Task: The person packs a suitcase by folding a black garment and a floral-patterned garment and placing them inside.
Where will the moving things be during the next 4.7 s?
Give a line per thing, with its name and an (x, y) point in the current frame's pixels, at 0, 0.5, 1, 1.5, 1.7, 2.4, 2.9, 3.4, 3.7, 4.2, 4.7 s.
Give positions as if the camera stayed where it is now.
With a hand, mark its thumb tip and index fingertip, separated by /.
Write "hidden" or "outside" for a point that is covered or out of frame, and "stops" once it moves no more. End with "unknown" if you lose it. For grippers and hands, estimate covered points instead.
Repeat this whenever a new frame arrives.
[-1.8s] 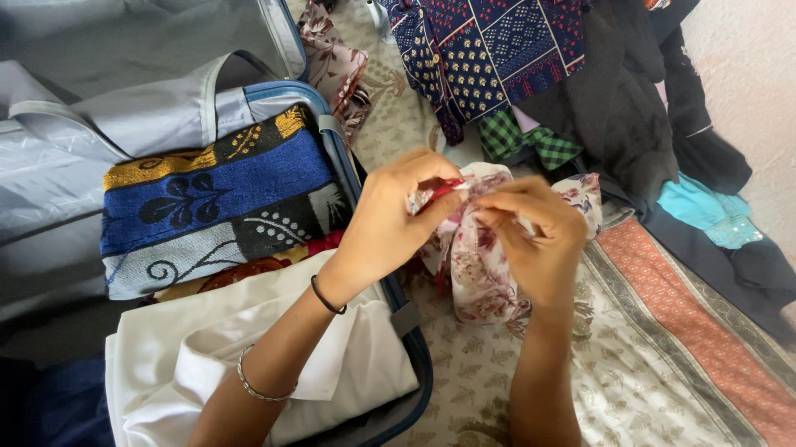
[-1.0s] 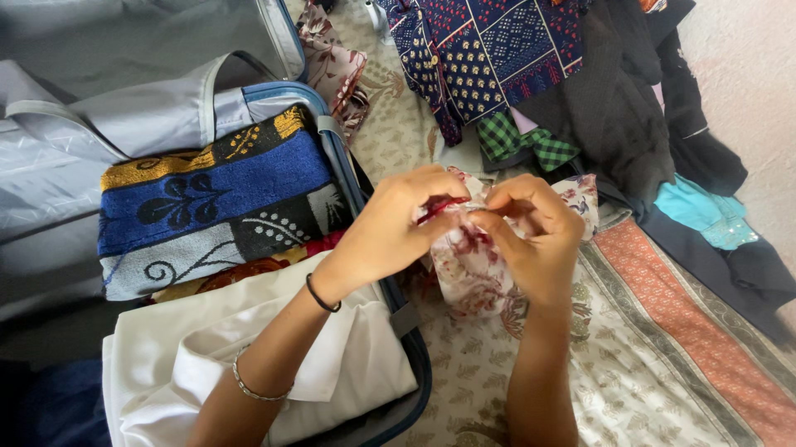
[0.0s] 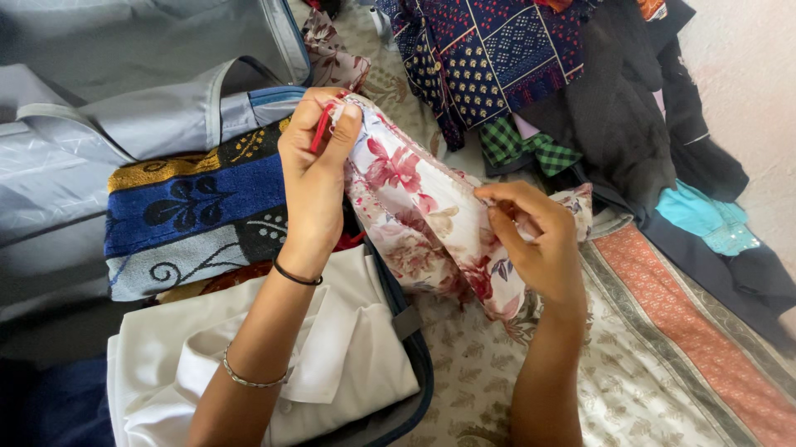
white and red floral garment: (435, 223) (434, 226) (438, 223) (467, 254) (462, 255) (425, 211) (444, 232) (454, 258) (449, 219) (442, 203) (430, 201)
left hand: (354, 106)/(356, 113) (350, 106)/(354, 114) (348, 111)/(346, 105) (473, 242)/(472, 207) (452, 219)/(459, 203) (303, 110)/(303, 117) (376, 145)/(385, 140) (434, 229)/(455, 209) (392, 166)/(402, 149) (320, 115)/(322, 114) (292, 99)/(301, 106)
right hand: (491, 213)/(483, 193) (479, 225)/(485, 216) (504, 206)/(521, 206) (503, 200)/(507, 197) (469, 209)/(484, 207) (508, 208)/(518, 191) (530, 194)/(534, 190) (466, 217)/(474, 211) (540, 208)/(540, 188) (575, 204)/(581, 186) (565, 202)/(583, 176)

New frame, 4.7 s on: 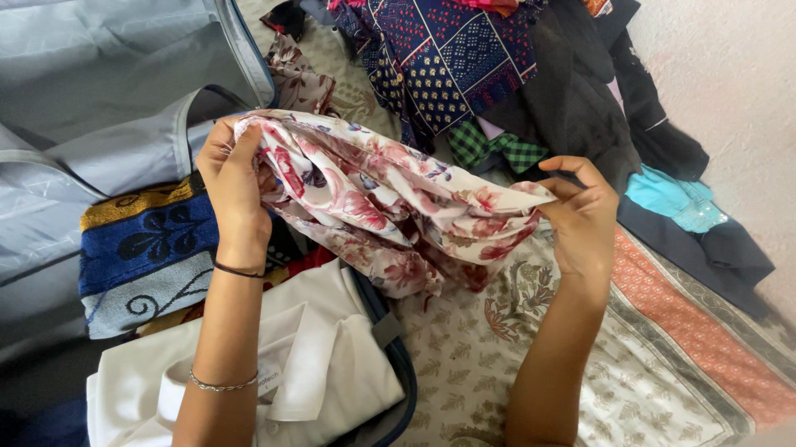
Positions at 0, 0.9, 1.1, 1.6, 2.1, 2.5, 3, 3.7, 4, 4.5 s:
white and red floral garment: (398, 205) (438, 241) (442, 247) (437, 248) (432, 249) (426, 243) (432, 241) (435, 251) (431, 254) (435, 260)
left hand: (252, 121)/(261, 127) (417, 236)/(423, 211) (430, 247)/(455, 204) (426, 238)/(451, 200) (432, 224)/(448, 213) (405, 199)/(419, 186) (407, 198)/(418, 193) (392, 188)/(403, 185) (390, 189)/(401, 185) (387, 197)/(400, 193)
right hand: (530, 192)/(544, 166) (498, 210)/(499, 168) (482, 213)/(489, 166) (473, 220)/(476, 168) (456, 248)/(461, 167) (470, 221)/(466, 208) (534, 189)/(533, 180) (507, 210)/(517, 182) (463, 261)/(475, 231) (487, 262)/(484, 239)

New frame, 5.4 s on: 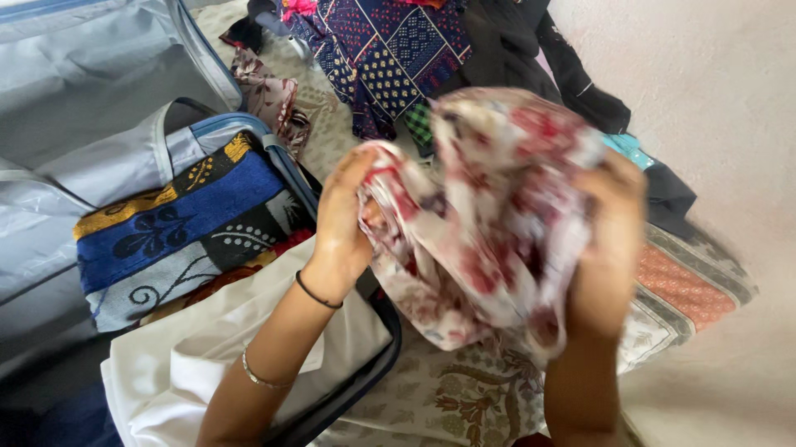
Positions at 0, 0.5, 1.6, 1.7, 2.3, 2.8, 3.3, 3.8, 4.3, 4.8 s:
white and red floral garment: (479, 223) (432, 231) (405, 232) (405, 233) (412, 228) (407, 231) stops
left hand: (377, 160)/(382, 161) (396, 169)/(385, 159) (336, 149)/(339, 153) (335, 152)/(334, 150) (363, 147)/(352, 148) (377, 161)/(363, 138) (368, 178)/(391, 155) (387, 192)/(402, 165) (392, 183)/(388, 161) (391, 181)/(382, 155)
right hand: (565, 180)/(560, 149) (443, 160)/(457, 123) (395, 175)/(396, 172) (394, 176)/(399, 177) (360, 211)/(363, 188) (390, 185)/(394, 166) (424, 188)/(410, 162) (417, 187)/(406, 172) (415, 174)/(412, 155) (412, 181)/(410, 162)

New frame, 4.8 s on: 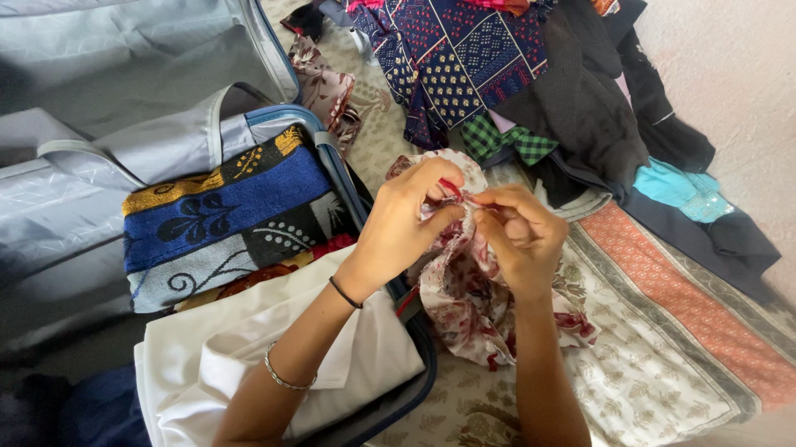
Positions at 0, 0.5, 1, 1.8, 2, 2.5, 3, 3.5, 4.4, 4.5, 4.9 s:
white and red floral garment: (468, 267) (475, 268) (496, 268) (507, 265) (510, 266) (514, 267) (515, 268) (515, 273) (478, 280) (481, 279) (519, 266)
left hand: (460, 212)/(456, 185) (480, 224)/(477, 189) (486, 248)/(496, 233) (481, 247)/(471, 240) (478, 234)/(460, 232) (475, 228)/(479, 215) (482, 235)/(480, 227) (477, 240)/(474, 231) (473, 217)/(473, 205) (473, 228)/(478, 199) (483, 254)/(490, 240)
right hand: (480, 212)/(482, 193) (500, 210)/(505, 182) (547, 219)/(556, 208) (588, 217)/(598, 205) (586, 206)/(601, 190) (597, 204)/(614, 191) (607, 212)/(623, 209) (604, 232)/(614, 223) (476, 239)/(472, 211) (499, 227)/(491, 209) (592, 220)/(595, 200)

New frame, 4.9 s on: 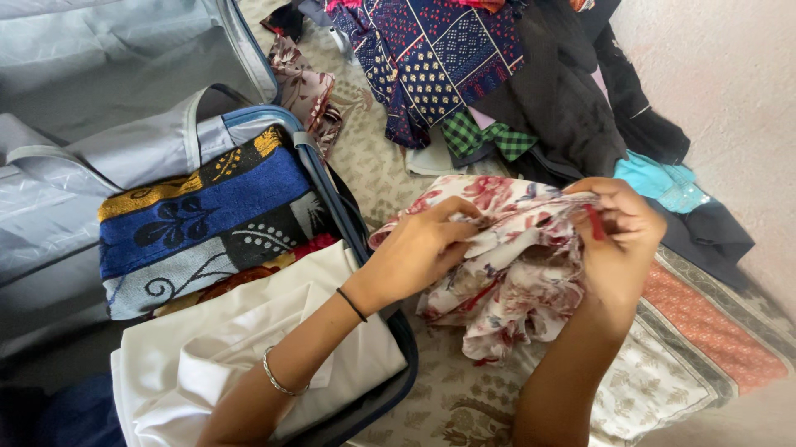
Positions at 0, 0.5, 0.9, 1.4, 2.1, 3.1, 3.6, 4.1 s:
white and red floral garment: (504, 261) (559, 266) (605, 276) (630, 219) (567, 271) (546, 345) (542, 341) (587, 275)
left hand: (467, 249)/(475, 235) (456, 237)/(461, 230) (496, 245)/(504, 223) (560, 135)/(524, 117) (462, 116)/(441, 102) (551, 224)/(558, 198) (565, 182)/(550, 176) (498, 201)/(490, 177)
right hand: (574, 214)/(575, 194) (668, 195)/(678, 195) (719, 176)/(733, 165) outside (786, 86)/(784, 61) (582, 177)/(582, 170) (554, 203)/(557, 182) (710, 117)/(717, 88)

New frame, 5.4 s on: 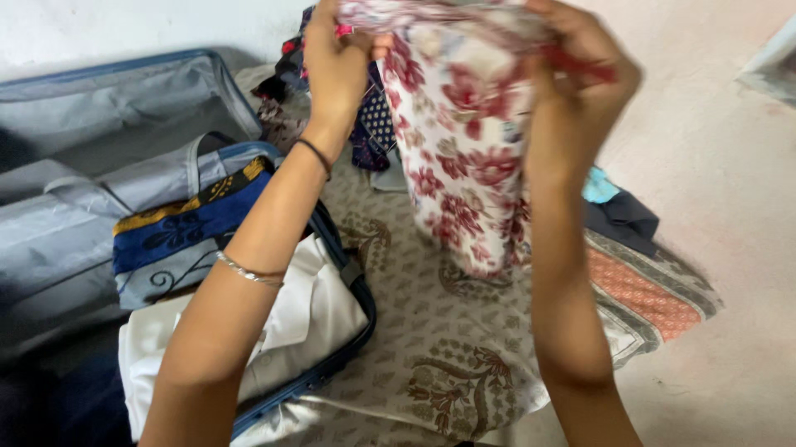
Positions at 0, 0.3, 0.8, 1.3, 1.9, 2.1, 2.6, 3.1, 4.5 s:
white and red floral garment: (463, 137) (328, 196) (232, 285) (235, 291) (286, 257) (293, 272) (318, 274) (321, 273) (43, 303)
left hand: (366, 34)/(368, 3) (238, 146)/(228, 129) (142, 278)/(139, 265) (150, 304)/(154, 294) (257, 189)/(244, 180) (306, 203)/(292, 194) (275, 255)/(259, 239) (270, 281)/(269, 261) outside
right hand: (528, 40)/(532, 9) (236, 237)/(196, 216) (73, 388)/(31, 374) (208, 350)/(212, 291) (320, 225)/(283, 227) (328, 228)/(315, 221) (363, 260)/(364, 228) (362, 253)/(356, 247) (114, 281)/(100, 231)

